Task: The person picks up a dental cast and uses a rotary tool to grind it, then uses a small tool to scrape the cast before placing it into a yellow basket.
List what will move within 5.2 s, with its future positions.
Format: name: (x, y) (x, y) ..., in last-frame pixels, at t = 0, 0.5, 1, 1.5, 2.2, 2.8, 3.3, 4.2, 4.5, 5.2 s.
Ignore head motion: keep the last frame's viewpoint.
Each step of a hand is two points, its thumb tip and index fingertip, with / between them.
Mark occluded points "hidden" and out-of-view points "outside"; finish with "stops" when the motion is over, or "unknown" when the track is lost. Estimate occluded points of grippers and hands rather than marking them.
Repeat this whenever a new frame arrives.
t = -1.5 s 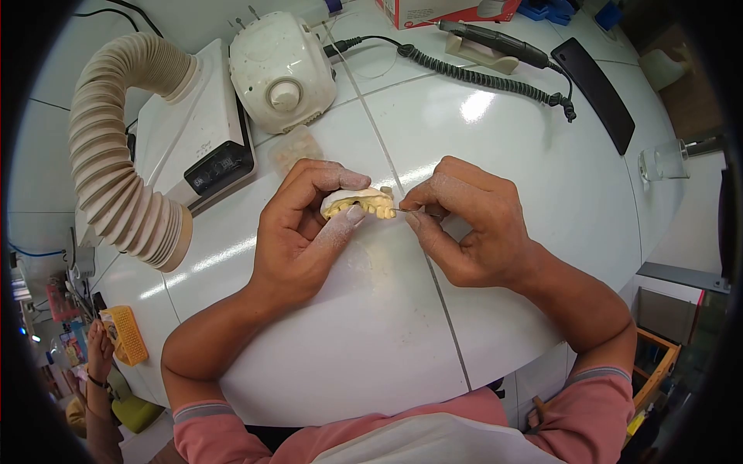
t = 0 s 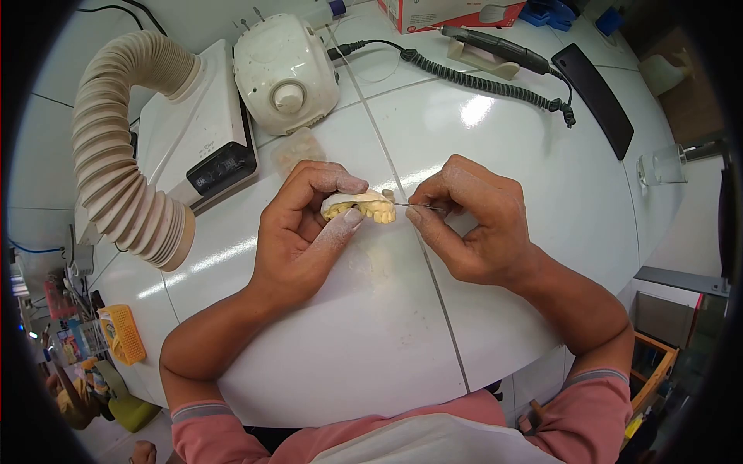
yellow and white dental cast: (359, 204) (359, 203) (364, 206) (362, 206) (357, 211) (361, 210) (361, 213) (365, 220) (379, 227) (376, 225)
thin metal scraping tool: (417, 206) (416, 189) (413, 193) (407, 210) (404, 217) (422, 176) (411, 205) (416, 217) (423, 206) (424, 206)
left hand: (355, 219)/(358, 188) (355, 219)/(350, 179) (355, 218)/(355, 183) (349, 210)/(356, 180) (344, 214)/(348, 192) (343, 212)/(346, 193) (349, 216)/(358, 187) (355, 234)/(345, 203) (370, 252)/(346, 220) (369, 246)/(371, 211)
right hand: (421, 213)/(422, 205) (423, 195)/(424, 184) (418, 202)/(412, 189) (414, 216)/(410, 205) (412, 220)/(408, 212) (428, 194)/(414, 189) (410, 229)/(404, 216) (399, 242)/(399, 217) (410, 228)/(401, 206) (427, 212)/(401, 198)

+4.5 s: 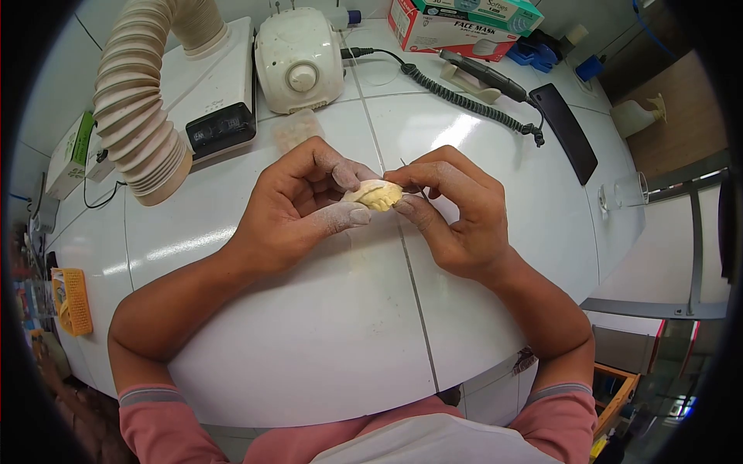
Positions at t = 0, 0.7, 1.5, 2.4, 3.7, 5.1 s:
left hand: (361, 219)/(345, 183) (358, 217)/(365, 184) (361, 220)/(369, 190) (363, 228)/(371, 196) stops
right hand: (400, 201)/(396, 178) (418, 184)/(398, 170) (405, 196)/(393, 188) (398, 193)/(399, 191) stops

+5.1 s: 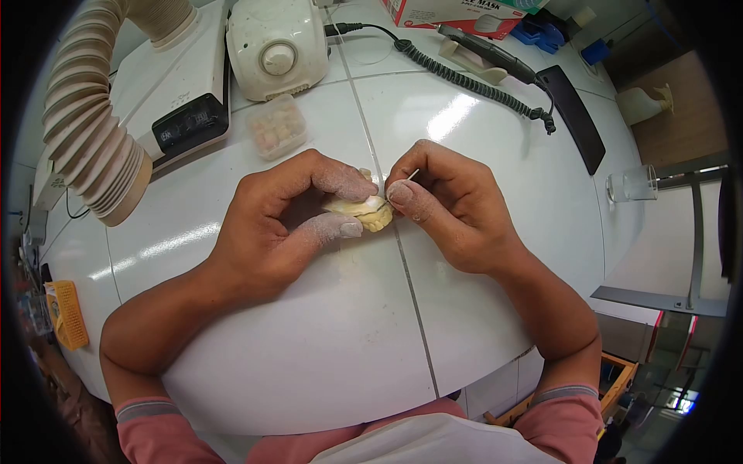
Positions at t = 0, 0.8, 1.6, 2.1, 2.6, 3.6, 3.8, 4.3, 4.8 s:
thin metal scraping tool: (399, 188) (403, 190) (391, 192) (390, 194) (386, 198) (391, 194) (387, 198) (386, 199) (393, 189)
right hand: (391, 191)/(393, 191) (399, 186)/(399, 192) (411, 193)/(390, 183) (425, 198)/(397, 185) (424, 201)/(392, 189) (428, 199)/(400, 185) (426, 201)/(399, 189) (425, 202)/(400, 190) (431, 199)/(406, 184)

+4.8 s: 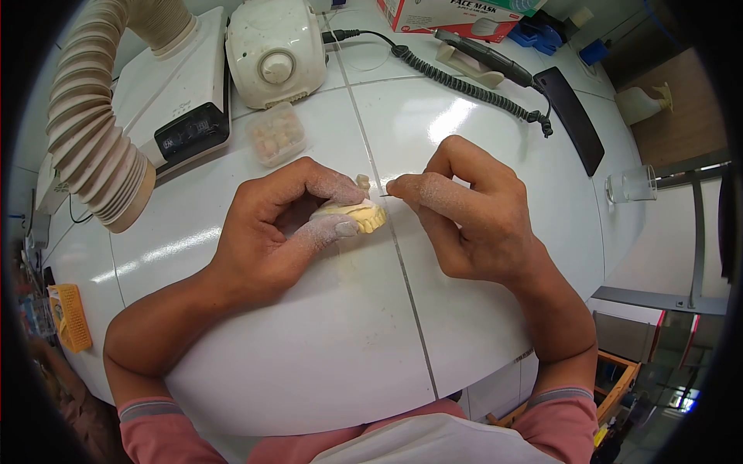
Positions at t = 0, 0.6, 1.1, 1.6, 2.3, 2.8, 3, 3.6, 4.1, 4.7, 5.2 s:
thin metal scraping tool: (390, 195) (386, 208) stops
right hand: (427, 204)/(402, 190) (427, 210)/(411, 202) (422, 210)/(409, 201) (422, 210)/(408, 202) (420, 210)/(401, 199) stops

